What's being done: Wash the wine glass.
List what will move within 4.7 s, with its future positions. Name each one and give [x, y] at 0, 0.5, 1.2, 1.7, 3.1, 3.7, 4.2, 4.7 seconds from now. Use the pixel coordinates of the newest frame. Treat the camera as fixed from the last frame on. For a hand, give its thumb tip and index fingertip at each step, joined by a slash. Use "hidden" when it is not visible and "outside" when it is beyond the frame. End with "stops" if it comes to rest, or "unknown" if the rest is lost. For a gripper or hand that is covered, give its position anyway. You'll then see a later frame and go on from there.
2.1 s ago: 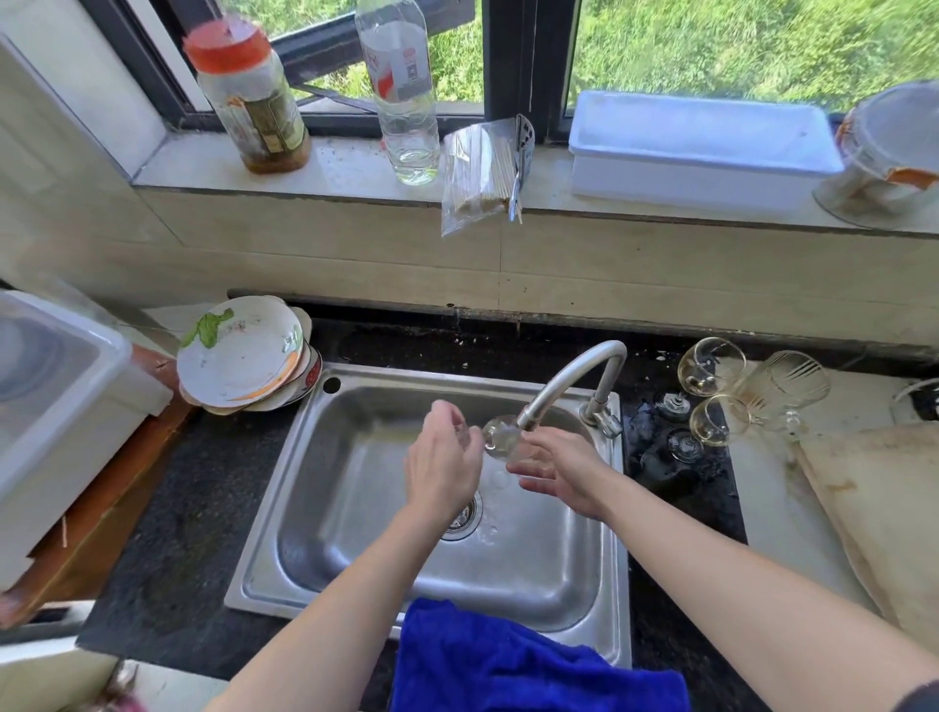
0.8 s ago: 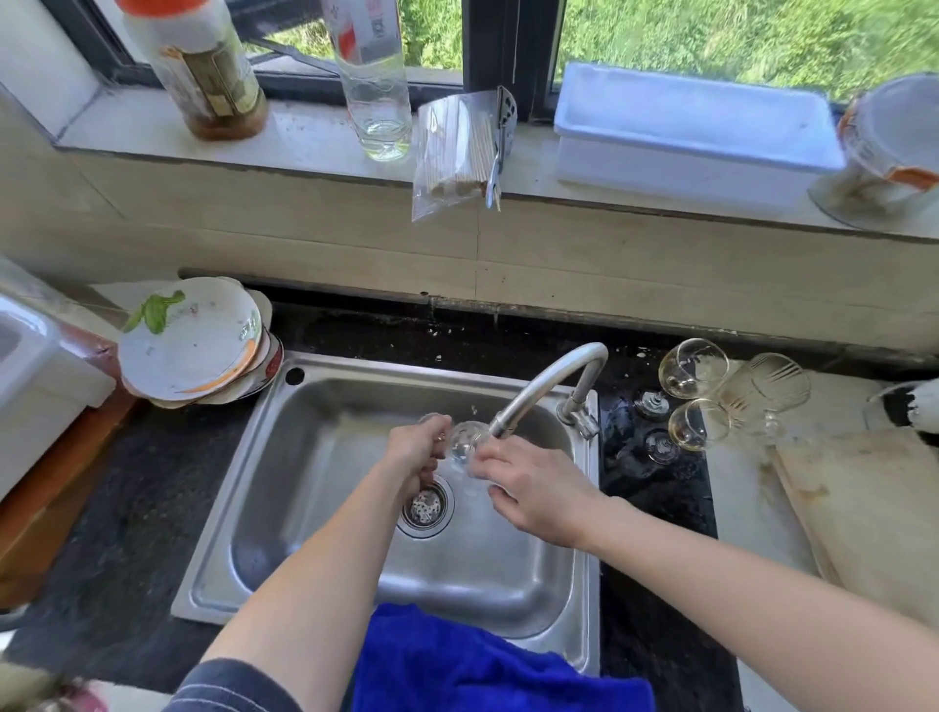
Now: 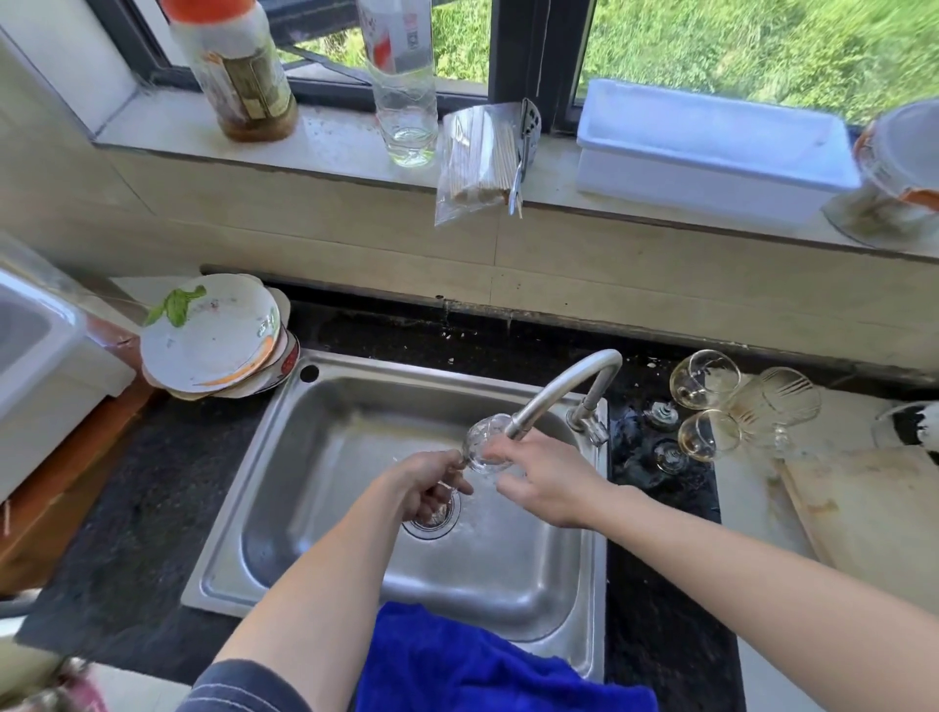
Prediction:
left hand: [464, 460]/[465, 493] [457, 490]/[455, 524] [448, 438]/[454, 448] [438, 436]/[441, 446] [453, 458]/[444, 472] [443, 447]/[436, 466] [426, 458]/[427, 459] [445, 403]/[441, 412]
right hand: [499, 467]/[480, 451] [490, 452]/[492, 444] [491, 431]/[489, 437] [498, 434]/[499, 442] [534, 408]/[495, 423] [529, 394]/[501, 408] [490, 418]/[482, 438] [483, 434]/[480, 436]

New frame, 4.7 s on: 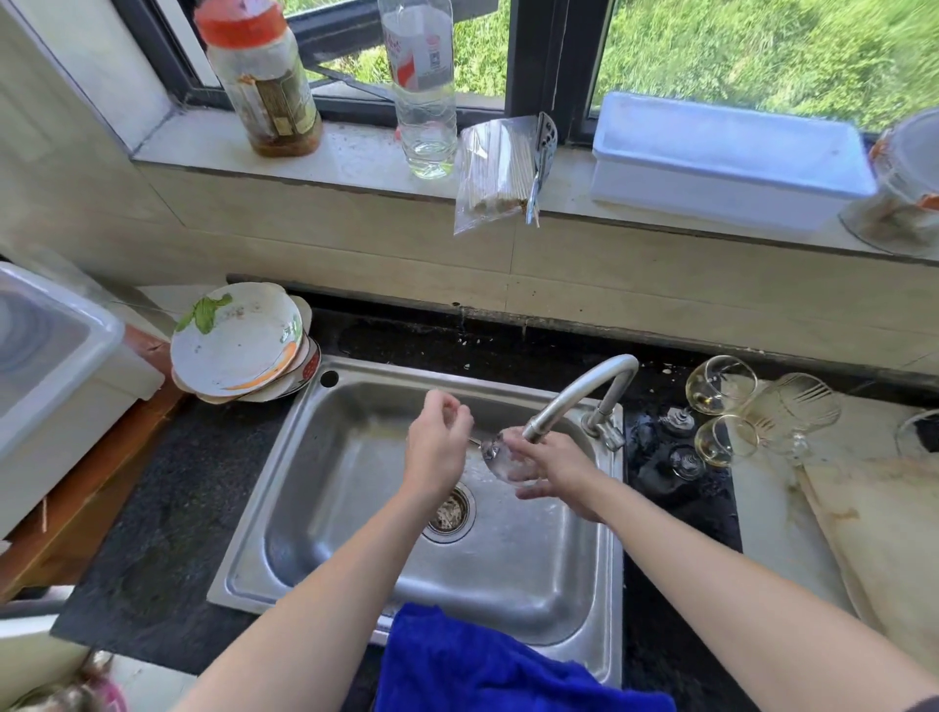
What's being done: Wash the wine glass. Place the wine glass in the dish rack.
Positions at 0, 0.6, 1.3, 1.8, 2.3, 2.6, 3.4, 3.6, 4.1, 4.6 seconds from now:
clear stemmed wine glass: [500, 454] [570, 459] [579, 469] [561, 486] [515, 442] [494, 456] [719, 543] [888, 629] outside hidden
left hand: [464, 407]/[460, 416] [532, 442]/[541, 438] [530, 438]/[532, 433] [536, 436]/[545, 428] [454, 421]/[463, 417] [425, 452]/[435, 454] [584, 478]/[579, 500] [716, 530]/[705, 555] outside unknown
right hand: [501, 438]/[498, 440] [558, 483]/[569, 433] [564, 489]/[580, 441] [557, 495]/[556, 469] [503, 457]/[511, 484] [484, 416]/[479, 444] [710, 503]/[689, 519] [858, 566]/[833, 594] outside unknown

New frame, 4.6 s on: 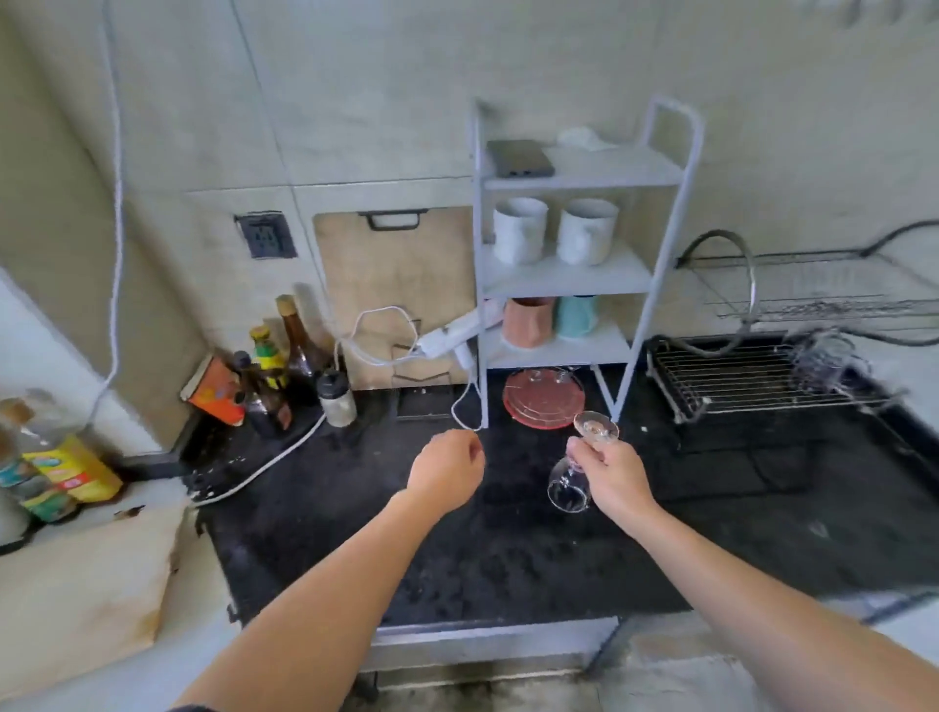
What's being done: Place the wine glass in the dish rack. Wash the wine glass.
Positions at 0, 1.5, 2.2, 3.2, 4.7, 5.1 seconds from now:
clear stemmed wine glass: [578, 468] [783, 324] [785, 320] hidden hidden hidden
left hand: [475, 449]/[477, 458] [749, 310]/[747, 317] [731, 348]/[712, 345] outside outside outside
right hand: [569, 441]/[565, 461] [776, 330]/[772, 337] [759, 383]/[755, 382] [230, 657]/[218, 636] outside outside

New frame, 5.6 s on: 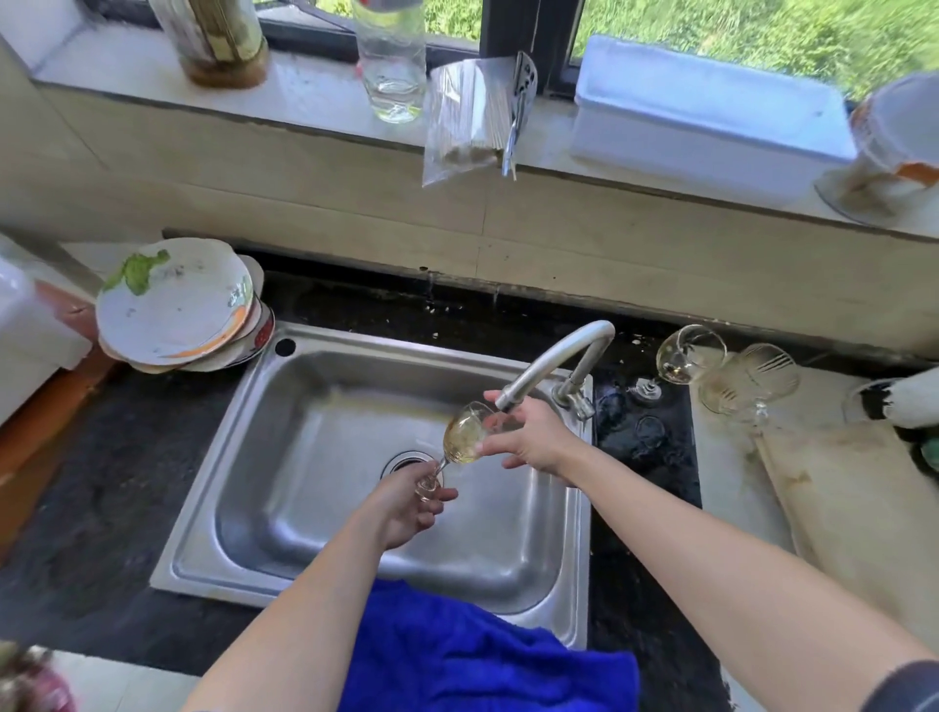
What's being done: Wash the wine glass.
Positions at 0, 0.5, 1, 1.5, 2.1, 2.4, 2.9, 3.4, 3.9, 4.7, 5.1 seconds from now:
clear stemmed wine glass: [462, 439] [471, 436] [471, 434] [480, 440] [484, 433] [474, 416] [494, 416] [493, 416] [484, 419] [472, 428] [478, 423]
left hand: [441, 469]/[443, 476] [441, 455]/[443, 457] [433, 445]/[441, 452] [434, 452]/[437, 442] [454, 405]/[441, 396] [406, 409]/[406, 416] [452, 418]/[459, 416] [453, 398]/[465, 403] [456, 398]/[458, 411] [423, 420]/[429, 432] [429, 418]/[435, 413]
right hand: [473, 452]/[478, 402] [473, 446]/[479, 404] [463, 441]/[482, 408] [458, 435]/[482, 414] [495, 400]/[482, 417] [500, 402]/[496, 403] [508, 443]/[504, 439] [492, 454]/[480, 425] [498, 451]/[478, 420] [494, 431]/[492, 428] [483, 415]/[475, 415]

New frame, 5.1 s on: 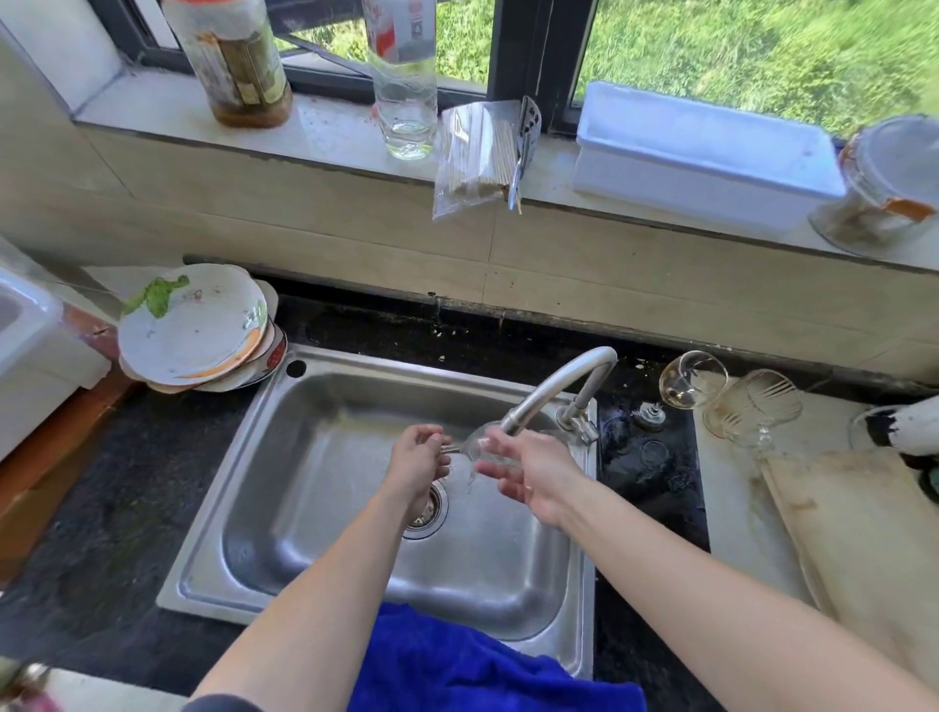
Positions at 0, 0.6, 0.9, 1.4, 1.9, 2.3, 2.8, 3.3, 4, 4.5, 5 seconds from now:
left hand: [436, 440]/[441, 435] [434, 441]/[441, 437] [440, 453]/[450, 450] [432, 442]/[434, 446] [431, 430]/[426, 441] [435, 419]/[435, 432] [453, 454]/[445, 462] [453, 465]/[444, 466] [461, 475]/[448, 477] [466, 477]/[453, 477] [456, 453]/[441, 453]
right hand: [489, 437]/[481, 438] [463, 444]/[470, 455] [456, 462]/[466, 463] [486, 430]/[496, 448] [486, 413]/[487, 435] [491, 414]/[494, 447] [539, 389]/[514, 394] [558, 387]/[514, 396] [547, 380]/[507, 395] [564, 387]/[520, 399] [469, 417]/[476, 431]

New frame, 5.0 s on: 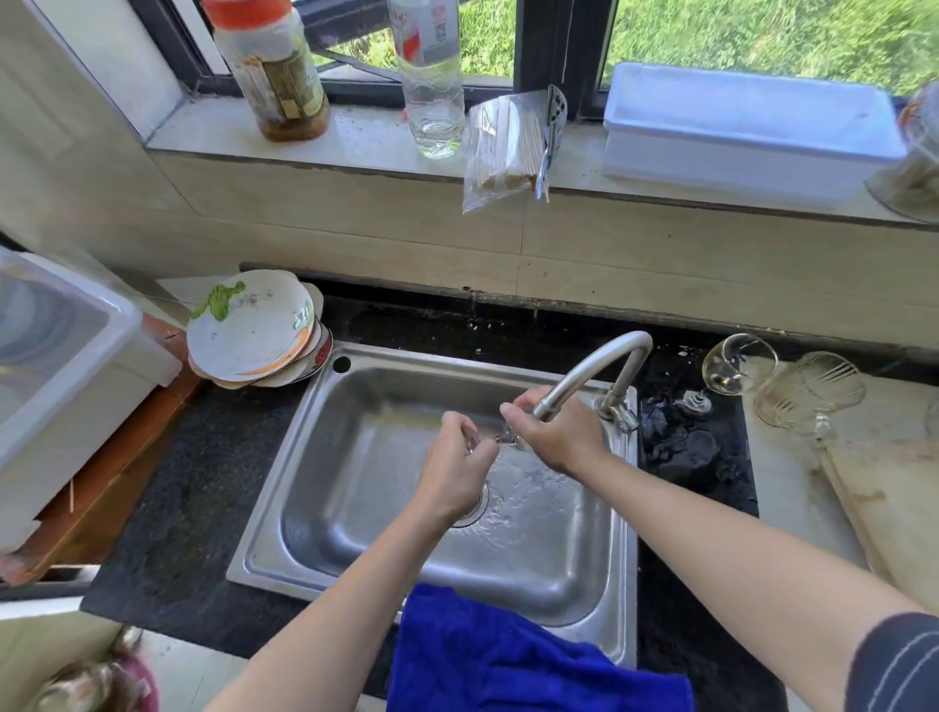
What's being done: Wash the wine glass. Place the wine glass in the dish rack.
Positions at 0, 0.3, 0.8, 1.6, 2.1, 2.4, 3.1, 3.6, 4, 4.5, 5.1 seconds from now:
clear stemmed wine glass: [511, 435] [521, 431] [592, 438] [566, 462] [588, 443] [578, 448] [573, 467] [578, 469] [545, 449] [526, 440] outside
left hand: [491, 440]/[477, 440] [463, 415]/[465, 418] [560, 430]/[556, 417] [537, 432]/[548, 421] [545, 423]/[553, 413] [541, 431]/[540, 425] [570, 417]/[574, 410] [547, 419]/[563, 404] [526, 406]/[540, 407] [469, 432]/[475, 447] [817, 570]/[797, 587]
right hand: [503, 405]/[511, 419] [511, 408]/[508, 417] [576, 462]/[588, 408] [575, 482]/[564, 430] [594, 422]/[594, 421] [591, 418]/[593, 428] [578, 455]/[565, 486] [589, 455]/[572, 489] [536, 457]/[541, 472] [510, 408]/[508, 432] outside

